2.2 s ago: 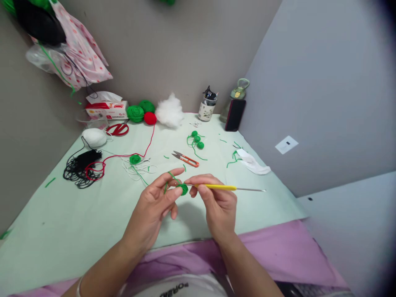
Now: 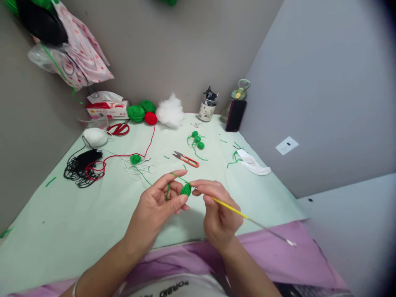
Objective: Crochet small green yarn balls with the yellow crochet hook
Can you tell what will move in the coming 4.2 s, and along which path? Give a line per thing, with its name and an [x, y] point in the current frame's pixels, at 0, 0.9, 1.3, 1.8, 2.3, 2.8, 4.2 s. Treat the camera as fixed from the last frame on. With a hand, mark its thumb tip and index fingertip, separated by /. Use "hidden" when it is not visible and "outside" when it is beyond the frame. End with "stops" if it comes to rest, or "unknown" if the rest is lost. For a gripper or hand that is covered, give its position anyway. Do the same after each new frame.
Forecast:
yellow crochet hook: [229, 208] [228, 199] [230, 197] [230, 203] [227, 212] [227, 190] [202, 223]
left hand: [191, 192]/[187, 171] [183, 187]/[182, 172] [181, 189]/[180, 172] [181, 188]/[180, 172] [183, 189]/[178, 172] [180, 186]/[180, 171] [184, 187]/[187, 176]
right hand: [205, 196]/[196, 190] [205, 189]/[195, 188] [207, 188]/[195, 188] [205, 195]/[193, 193] [199, 200]/[188, 195] [205, 187]/[195, 186] [188, 196]/[178, 192]

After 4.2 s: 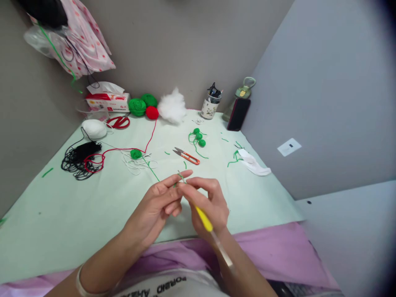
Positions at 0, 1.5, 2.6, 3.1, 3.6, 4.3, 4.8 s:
yellow crochet hook: [205, 220] [232, 214] [225, 185] [221, 185] [218, 180] [210, 212] [223, 179]
right hand: [190, 192]/[180, 188] [203, 198]/[195, 191] [206, 182]/[197, 183] [204, 181]/[195, 182] [203, 178]/[194, 178] [196, 186]/[187, 182] [204, 177]/[196, 177]

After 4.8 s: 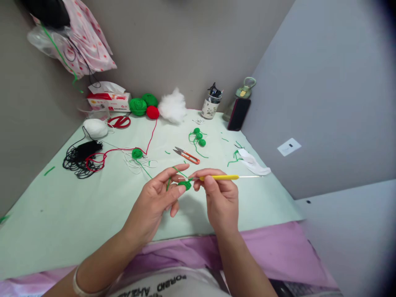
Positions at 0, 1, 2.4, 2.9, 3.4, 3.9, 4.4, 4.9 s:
yellow crochet hook: [223, 177] [227, 201] [173, 168] [175, 168] [173, 168] stops
small green crochet piece: [185, 185] [178, 185] hidden [163, 159] hidden hidden hidden hidden
left hand: [190, 184]/[190, 166] [177, 187]/[187, 174] unknown
right hand: [204, 176]/[196, 176] [200, 194]/[189, 190] [163, 164]/[155, 164] [164, 163]/[158, 164] stops

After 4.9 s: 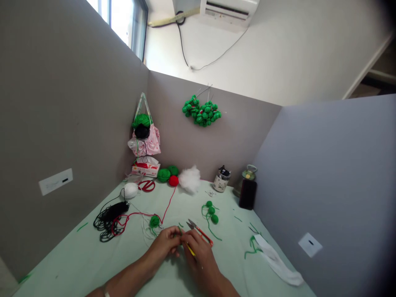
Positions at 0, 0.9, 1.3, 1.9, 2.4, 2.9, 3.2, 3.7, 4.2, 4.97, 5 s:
yellow crochet hook: [192, 252] [196, 240] [197, 246] [246, 281] outside outside outside [245, 293] [244, 280] [242, 283] [243, 285]
small green crochet piece: hidden [186, 223] [186, 230] [213, 264] [214, 286] [218, 293] [215, 291] [211, 286] stops
left hand: [187, 239]/[185, 238] [193, 221]/[189, 229] [194, 229]/[190, 231] [219, 258]/[210, 238] [221, 278]/[213, 250] [223, 288]/[220, 264] [216, 277]/[214, 257] [215, 284]/[214, 261] [214, 279]/[215, 264] stops
right hand: [185, 243]/[179, 244] [190, 233]/[184, 228] [192, 237]/[185, 234] [222, 267]/[216, 261] outside/[224, 284] [230, 286]/[221, 284] outside/[213, 281] [223, 281]/[217, 278] [231, 273]/[223, 274] [226, 277]/[219, 276] [226, 278]/[219, 277]

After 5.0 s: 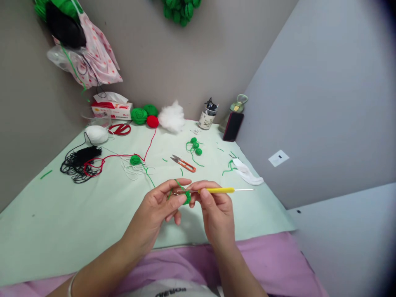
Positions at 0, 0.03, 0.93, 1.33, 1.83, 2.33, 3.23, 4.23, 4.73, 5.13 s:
yellow crochet hook: [217, 191] [218, 191] [233, 199] [231, 199] [227, 195] [219, 194] [223, 199] [231, 220] [223, 195] [224, 206]
left hand: [189, 192]/[191, 182] [189, 192]/[191, 182] [186, 194]/[187, 181] [187, 195]/[188, 182] [187, 200]/[187, 177] [192, 201]/[183, 172] [196, 200]/[189, 173] [190, 200]/[183, 174] [190, 192]/[190, 176] [187, 189]/[189, 178]
right hand: [201, 188]/[193, 189] [201, 189]/[193, 190] [213, 194]/[202, 196] [211, 194]/[200, 197] [209, 194]/[198, 199] [206, 192]/[197, 196] [204, 194]/[196, 195] [202, 207]/[193, 202] [205, 192]/[196, 193] [200, 195]/[192, 190]

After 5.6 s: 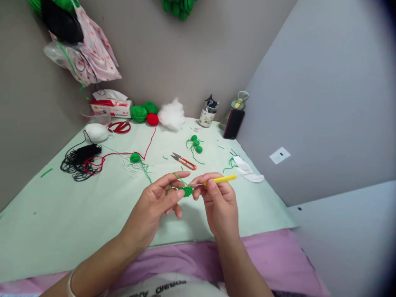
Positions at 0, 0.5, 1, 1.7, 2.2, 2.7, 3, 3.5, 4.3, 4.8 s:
yellow crochet hook: [220, 180] [221, 211] [219, 196] [215, 192] [209, 188] [215, 186] [216, 185] [223, 201] [216, 203] [215, 190]
small green crochet piece: [187, 191] [180, 191] [183, 191] [184, 194] [180, 193] [183, 191] [182, 191] [175, 192] [182, 191] [183, 192]
left hand: [187, 188]/[190, 174] [186, 191]/[184, 174] [187, 188]/[188, 173] [189, 192]/[192, 176] [183, 191]/[187, 179] [184, 190]/[186, 177] [182, 190]/[185, 177] [179, 192]/[181, 178] [185, 188]/[186, 173] [185, 189]/[187, 175]
right hand: [209, 179]/[199, 183] [195, 201]/[182, 195] [200, 188]/[191, 188] [197, 188]/[189, 187] [196, 187]/[190, 187] [202, 183]/[195, 184] [202, 182]/[193, 184] [199, 196]/[187, 194] [190, 194]/[181, 189] [197, 184]/[190, 185]

